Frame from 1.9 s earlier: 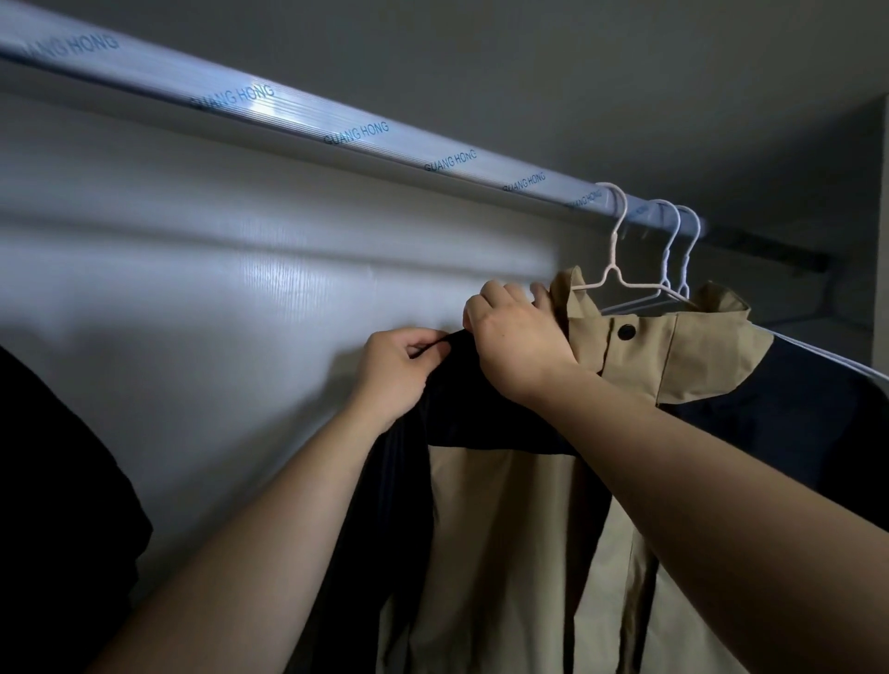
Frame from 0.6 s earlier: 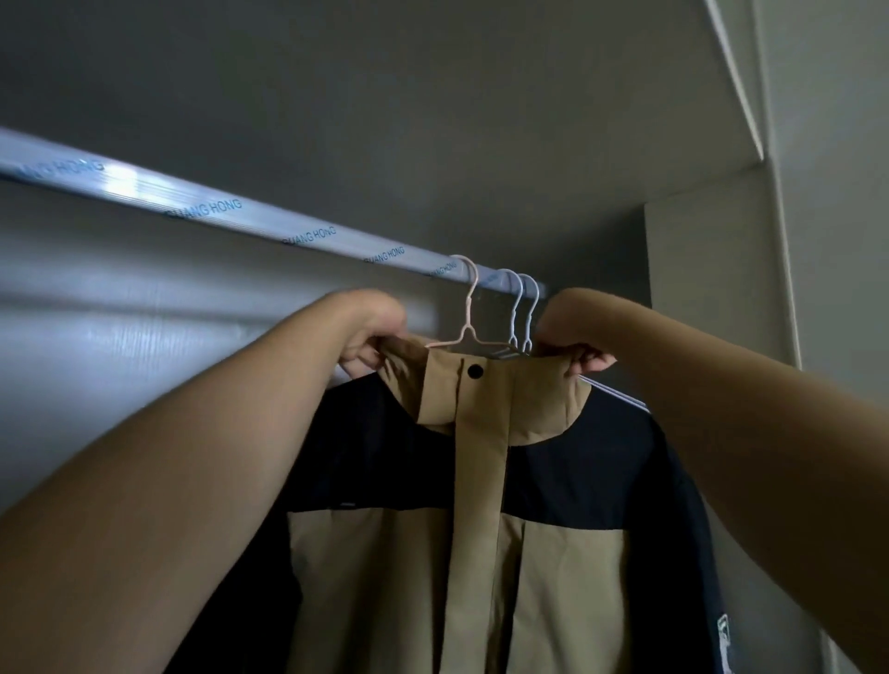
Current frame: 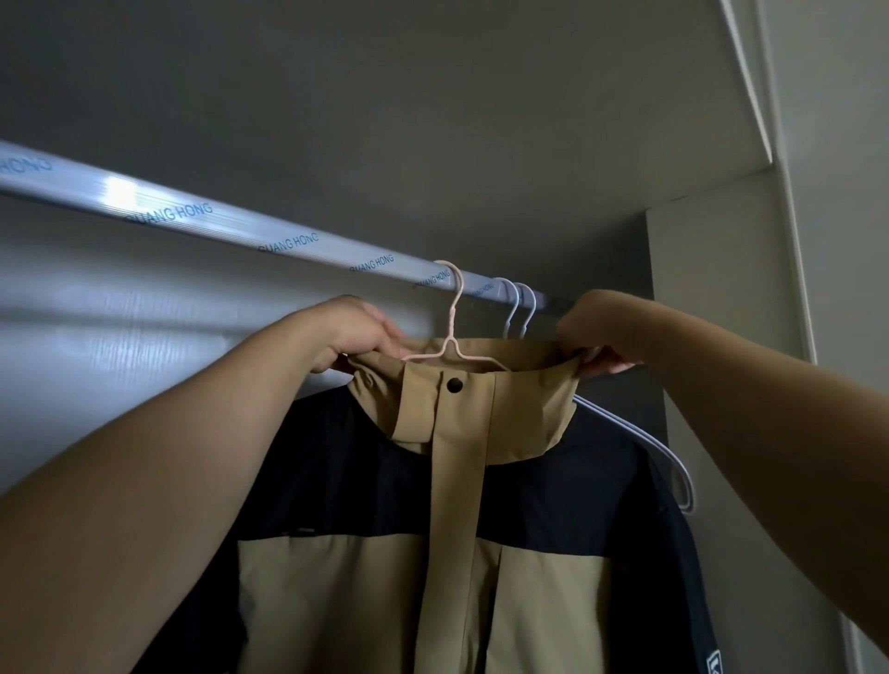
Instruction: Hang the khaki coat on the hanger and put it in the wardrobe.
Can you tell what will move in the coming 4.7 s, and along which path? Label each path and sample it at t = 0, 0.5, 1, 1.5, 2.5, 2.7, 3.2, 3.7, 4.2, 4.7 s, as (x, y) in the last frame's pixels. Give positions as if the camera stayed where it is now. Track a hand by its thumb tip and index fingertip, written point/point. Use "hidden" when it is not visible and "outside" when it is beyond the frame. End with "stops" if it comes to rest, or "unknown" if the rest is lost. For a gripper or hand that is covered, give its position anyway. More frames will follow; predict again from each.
khaki and black coat: (453, 535) (451, 538) (450, 553) (451, 556) (437, 558) (432, 557) (443, 561) (317, 635) outside outside
pink wire hanger: (451, 347) (451, 347) (451, 347) (440, 350) (444, 352) (441, 352) (444, 348) (272, 307) outside outside
left hand: (401, 361)/(407, 348) (352, 368)/(374, 366) (336, 366)/(305, 417) (310, 387)/(298, 438) (314, 377)/(316, 418) (326, 360)/(322, 402) (333, 330)/(342, 336) (271, 273)/(262, 287) outside outside
right hand: (565, 345)/(577, 362) (560, 344)/(553, 355) (568, 329)/(569, 355) (548, 374)/(561, 412) (576, 394)/(605, 418) (586, 405)/(614, 430) (588, 410)/(602, 424) (444, 425)/(492, 443) (156, 477)/(242, 517) (3, 504)/(123, 542)

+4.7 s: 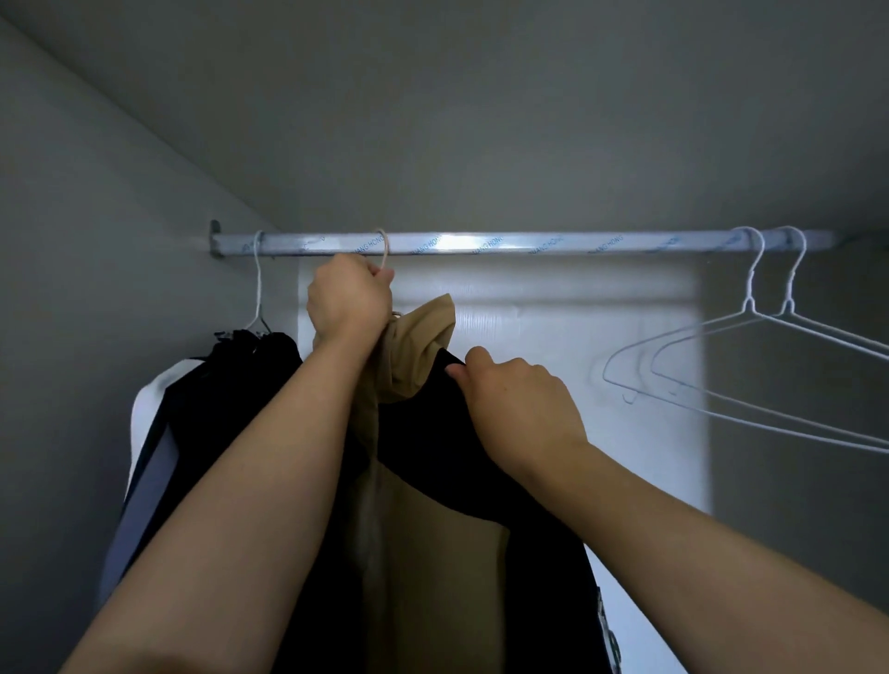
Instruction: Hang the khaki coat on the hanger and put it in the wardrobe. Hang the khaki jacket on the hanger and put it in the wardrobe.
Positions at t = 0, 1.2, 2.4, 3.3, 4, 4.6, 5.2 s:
white wire hanger: (753, 361) (769, 333) hidden hidden hidden hidden hidden
left hand: (384, 270)/(381, 283) (785, 283)/(792, 298) unknown
right hand: (456, 364)/(486, 382) outside unknown

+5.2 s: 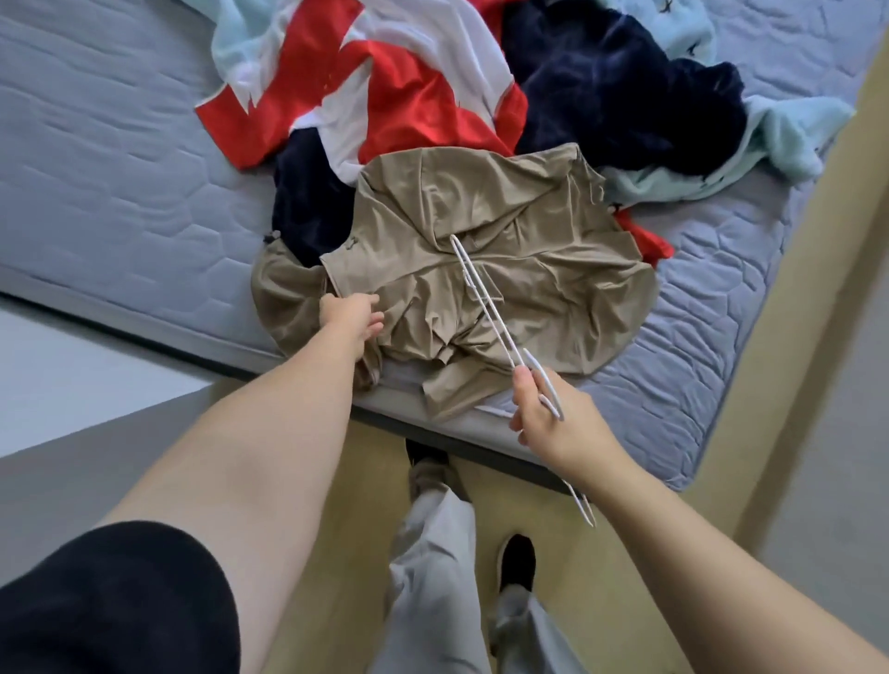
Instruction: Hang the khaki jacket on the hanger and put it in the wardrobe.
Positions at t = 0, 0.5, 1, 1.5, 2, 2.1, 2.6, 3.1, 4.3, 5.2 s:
white wire hanger: (525, 386) (522, 368) (559, 460) outside hidden hidden hidden hidden hidden hidden
light khaki jacket: (458, 271) (461, 275) (456, 335) outside hidden hidden hidden outside hidden outside
left hand: (374, 304)/(346, 301) (388, 287)/(390, 286) (406, 426)/(388, 397) unknown
right hand: (515, 370)/(521, 404) (514, 346)/(518, 385) (540, 421)/(542, 457) outside unknown

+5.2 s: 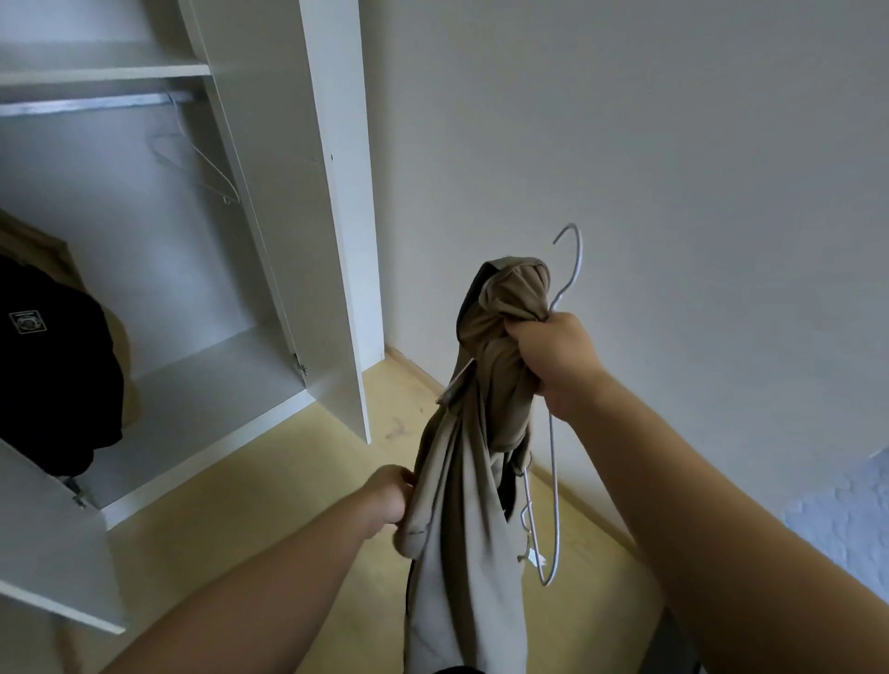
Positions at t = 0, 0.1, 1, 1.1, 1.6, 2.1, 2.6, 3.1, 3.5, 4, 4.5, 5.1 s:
white wire hanger: (549, 424) (554, 425) (647, 454) (647, 456) (665, 492) (647, 528) (546, 494) (503, 475) (484, 458) (485, 414) (480, 377) (479, 330)
light khaki jacket: (472, 466) (480, 466) (527, 465) (522, 481) (528, 480) (493, 470) (427, 491) (401, 447) (446, 449) (456, 454) (436, 415) (442, 384)
left hand: (403, 496)/(416, 502) (415, 496)/(430, 492) (444, 414)/(449, 395) (429, 410)/(436, 398) (448, 333)/(445, 359) (489, 292)/(478, 302) (431, 320)/(416, 351) (467, 299)/(433, 347) (502, 387)/(498, 376) (528, 356)/(482, 353) (503, 318)/(463, 329) (491, 257)/(465, 271)
right hand: (511, 323)/(507, 332) (523, 317)/(522, 323) (661, 344)/(668, 354) (662, 348)/(669, 360) (657, 380)/(660, 404) (608, 455)/(619, 471) (540, 429)/(553, 462) (508, 406)/(512, 439) (518, 345)/(495, 374) (527, 295)/(503, 346) (528, 373)/(518, 352) (465, 519)/(475, 537)

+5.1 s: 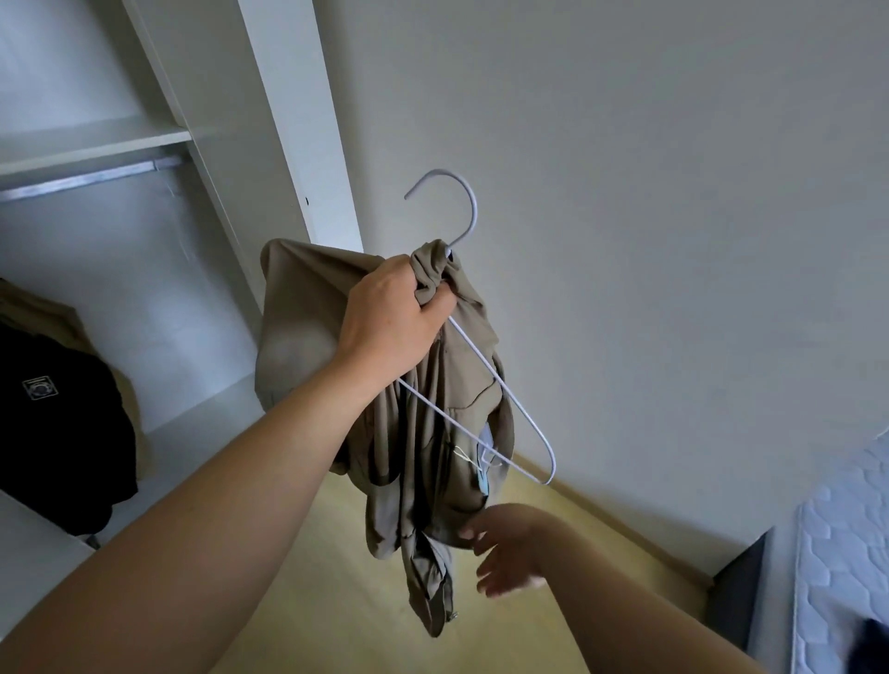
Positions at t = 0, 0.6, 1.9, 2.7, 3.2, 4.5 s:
white wire hanger: (433, 354) (413, 342) (312, 354) (263, 351) (352, 356) (272, 356)
light khaki jacket: (403, 410) (394, 427) (396, 433) (384, 402) (400, 420) (343, 427)
left hand: (439, 284)/(411, 301) (387, 251)/(383, 279) (287, 288)/(284, 291) (282, 286)/(287, 293) (340, 306)/(348, 316) (241, 273)/(224, 310)
right hand: (457, 541)/(474, 558) (446, 506)/(448, 502) (445, 273)/(452, 300) (474, 299)/(471, 272) (463, 282)/(443, 269) (442, 221)/(459, 261)

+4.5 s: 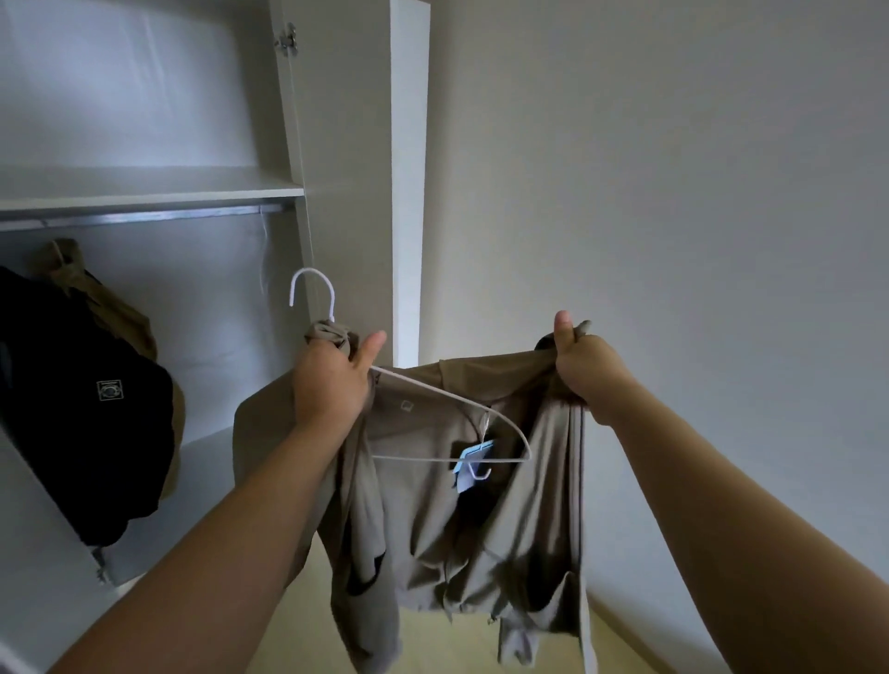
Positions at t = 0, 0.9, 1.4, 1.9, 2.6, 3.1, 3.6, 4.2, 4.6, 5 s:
white wire hanger: (382, 410) (272, 363) (253, 312) (248, 296) (222, 281) (215, 283) (224, 270) (223, 248) (229, 255) (231, 260)
light khaki jacket: (438, 493) (259, 459) (262, 365) (242, 327) (206, 315) (208, 323) (220, 323) (231, 306) (239, 309) (241, 319)
left hand: (374, 329)/(347, 359) (274, 330)/(273, 357) (260, 285)/(259, 306) (242, 281)/(241, 278) (202, 276)/(206, 275) (206, 284)/(215, 279) (212, 261)/(206, 257) (217, 243)/(212, 232) (223, 251)/(226, 243) (229, 265)/(223, 247)
right hand: (565, 313)/(563, 349) (277, 356)/(279, 360) (269, 326)/(263, 314) (261, 284)/(259, 290) (224, 273)/(219, 275) (218, 279)/(216, 278) (232, 272)/(224, 271) (233, 239)/(234, 238) (239, 244)/(234, 245) (239, 256)/(247, 244)

